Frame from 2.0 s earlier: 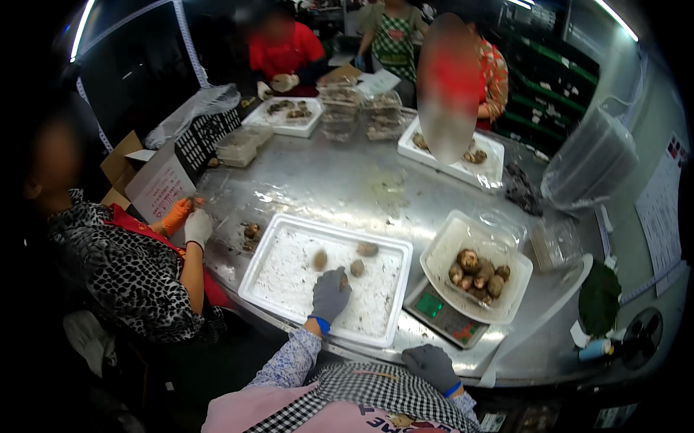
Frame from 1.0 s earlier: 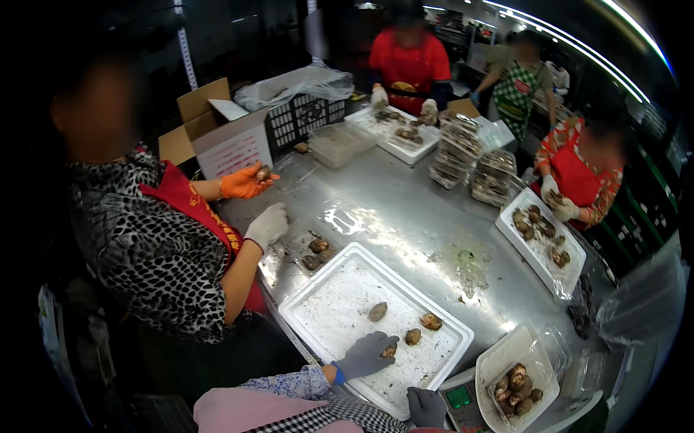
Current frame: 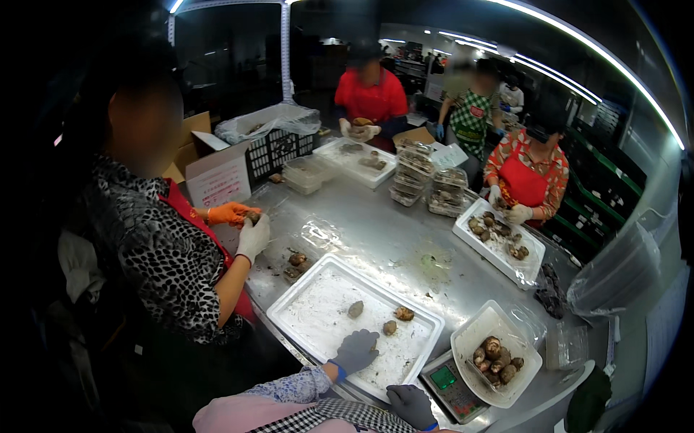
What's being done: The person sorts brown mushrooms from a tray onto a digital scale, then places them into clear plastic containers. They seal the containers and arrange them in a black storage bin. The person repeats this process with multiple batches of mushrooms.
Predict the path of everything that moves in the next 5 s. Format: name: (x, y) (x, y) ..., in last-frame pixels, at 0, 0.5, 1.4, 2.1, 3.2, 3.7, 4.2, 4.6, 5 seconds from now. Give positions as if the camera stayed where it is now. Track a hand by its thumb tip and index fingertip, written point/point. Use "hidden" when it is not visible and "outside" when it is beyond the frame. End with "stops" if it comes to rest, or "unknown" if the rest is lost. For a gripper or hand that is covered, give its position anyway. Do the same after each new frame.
gray-brown oval tuber: (356, 310) (356, 310) (356, 310) (356, 310) (389, 335) (388, 335) (394, 337) (475, 341) (509, 338)
brown oval tuber: (375, 352) (375, 352) (374, 352) (396, 352) (399, 370) stops
rough brown tuber: (507, 373) (507, 373) (507, 373) (507, 373) (507, 373) (507, 373) (517, 368) (531, 378) (526, 398)
left hand: (376, 352)/(375, 337) (369, 341)/(369, 330) (389, 333)/(390, 337) (404, 357)/(405, 350) (386, 338)/(393, 322) (392, 338)/(390, 326) (400, 341)/(400, 330) (473, 349)/(482, 326) (506, 346)/(520, 327)
right hand: (388, 396)/(389, 391) (392, 406)/(395, 399) (406, 414)/(404, 409) (406, 409)/(407, 401) (441, 404)/(443, 397) (530, 379)/(535, 367) (517, 375)/(523, 364) (526, 387)/(538, 378) (521, 407)/(534, 400)

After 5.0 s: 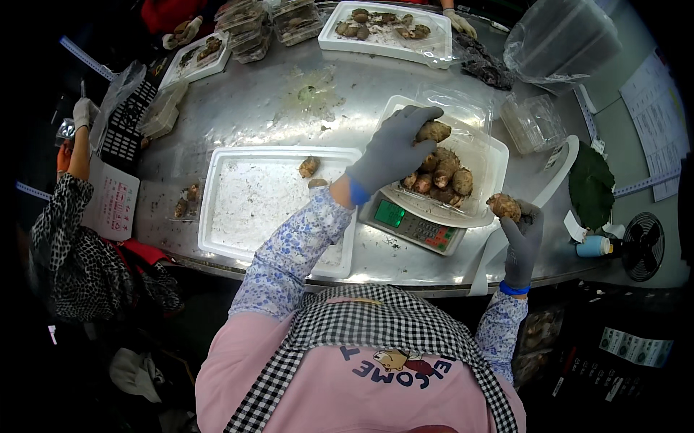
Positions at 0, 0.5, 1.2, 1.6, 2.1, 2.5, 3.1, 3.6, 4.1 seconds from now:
gray-brown oval tuber: (434, 132) (473, 169) stops
small round brown tuber: (318, 184) (318, 184) (318, 184) (318, 184) (324, 185) (361, 193) (464, 153) (464, 153) hidden
rough brown tuber: (504, 206) (497, 213) (396, 261) (382, 256) (324, 221) (317, 224) (320, 219) stops
left hand: (432, 143)/(439, 112) (425, 127)/(428, 99) (376, 263)/(383, 240) (382, 268)/(381, 242) (324, 223)/(314, 209) (310, 222)/(301, 210) (297, 204)/(294, 193) (361, 153)/(365, 134) (439, 159)/(454, 143)
right hand: (504, 220)/(518, 205) (499, 228)/(513, 210) (399, 276)/(407, 251) (394, 269)/(397, 254) (333, 198)/(331, 189) (355, 200)/(355, 180) (536, 178)/(535, 169) (517, 154)/(510, 152) (484, 136)/(483, 127)

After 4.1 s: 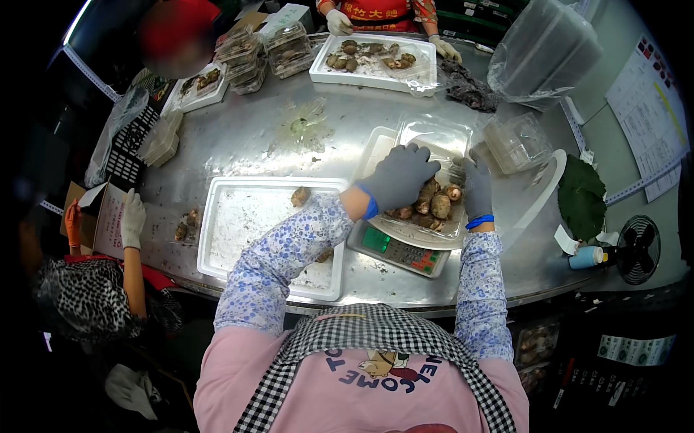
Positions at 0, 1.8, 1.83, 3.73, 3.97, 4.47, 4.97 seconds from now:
clear clamshell box of brown tubers: (429, 198) (506, 285) (510, 294) hidden hidden hidden hidden
brown oval tuber: (324, 255) (324, 255) (324, 255) hidden (321, 235) (315, 229) (315, 229)
rough brown tuber: (312, 244) (312, 244) (312, 244) (310, 228) (296, 215) stops
left hand: (421, 185)/(435, 168) (456, 320)/(459, 296) (460, 329)/(463, 308) (319, 236)/(315, 212) (295, 235)/(290, 216) (287, 246)/(289, 233) (255, 255)/(256, 243)
right hand: (465, 159)/(465, 150) (509, 316)/(513, 287) (507, 324)/(513, 297) (319, 256)/(316, 248) (317, 251)/(312, 244) (324, 282)/(327, 281) (303, 279)/(308, 280)

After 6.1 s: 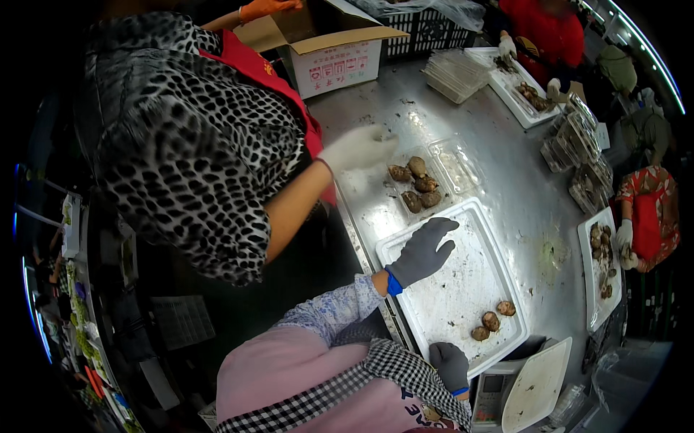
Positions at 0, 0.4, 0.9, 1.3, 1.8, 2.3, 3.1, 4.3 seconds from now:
clear clamshell box of brown tubers: (416, 184) (416, 184) (422, 185) (445, 211) (459, 269) stops
brown tuber with pale tip: (505, 309) (505, 309) (505, 309) (505, 309) (505, 309) (497, 304) (478, 316) hidden
large tan tuber: (416, 167) (416, 167) (415, 170) (448, 191) (463, 251) (459, 256) (459, 256) hidden
left hand: (451, 246)/(455, 227) (415, 201)/(404, 178) (404, 179)/(405, 174) (418, 216)/(424, 203) (429, 271)/(421, 250) (438, 257)/(439, 234) (414, 279)/(420, 260) (445, 252)/(453, 236)
right hand: (434, 349)/(434, 350) (433, 353)/(434, 351) (434, 353)/(434, 351) (434, 352)/(435, 349) (491, 350)/(500, 344) (483, 310)/(506, 300) (474, 322)/(488, 313) (492, 323)/(491, 316)

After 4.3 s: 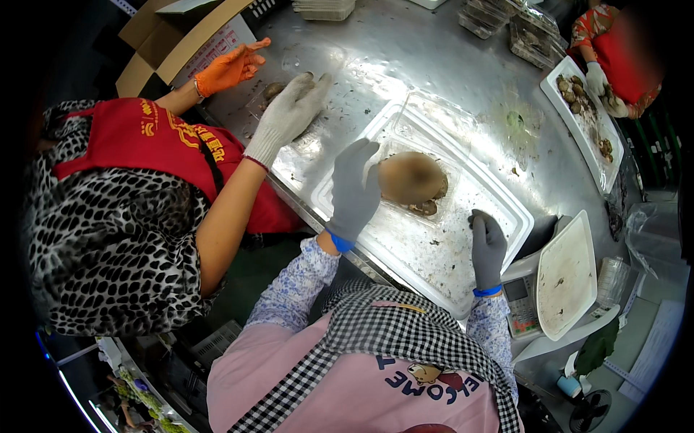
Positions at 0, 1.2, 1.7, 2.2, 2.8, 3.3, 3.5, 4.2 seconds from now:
large tan tuber: hidden (407, 172) (420, 218) (421, 225) (421, 224) (410, 225) (411, 227) (390, 216)
left hand: (377, 167)/(375, 146) (396, 185)/(402, 157) (410, 238)/(414, 192) (415, 240)/(416, 199) (413, 235)/(414, 203) (390, 244)/(410, 236) (389, 236)/(407, 234) (368, 226)/(385, 223)
right hand: (478, 221)/(475, 213) (447, 219)/(443, 209) (430, 234)/(437, 213) (432, 242)/(439, 220) (429, 241)/(441, 215) (422, 234)/(428, 212) (427, 234)/(424, 216) (410, 230)/(413, 208)

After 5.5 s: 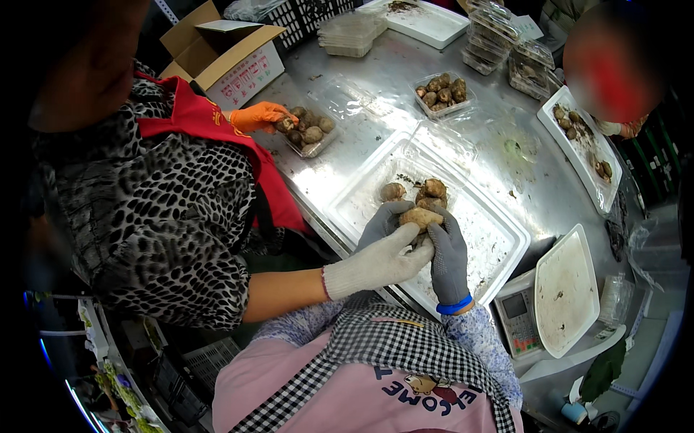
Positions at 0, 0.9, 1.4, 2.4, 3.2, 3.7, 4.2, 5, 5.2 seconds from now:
clear clamshell box of brown tubers: (415, 195) (415, 195) (415, 195) (415, 195) (415, 195) (415, 195) (392, 196) (394, 213) hidden
clear clamshell box of brown tubers: (442, 94) (442, 94) (442, 94) (442, 94) (442, 94) (442, 94) (442, 94) (500, 148) (508, 159)
large tan tuber: (420, 220) (422, 215) (423, 216) (388, 180) (436, 195) (424, 199) hidden hidden hidden
left hand: (418, 245)/(418, 237) (425, 237)/(428, 227) (419, 238)/(421, 230) (393, 193)/(380, 169) (434, 191)/(441, 181) (381, 179)/(373, 163) (354, 184)/(358, 169) (470, 115)/(471, 101) (484, 144)/(485, 137)
right hand: (435, 224)/(431, 207) (438, 223)/(430, 208) (437, 225)/(433, 209) (442, 240)/(431, 236) (445, 243)/(435, 239) (452, 246)/(443, 241) (493, 160)/(500, 157) (556, 156)/(559, 152) (563, 165)/(563, 167)

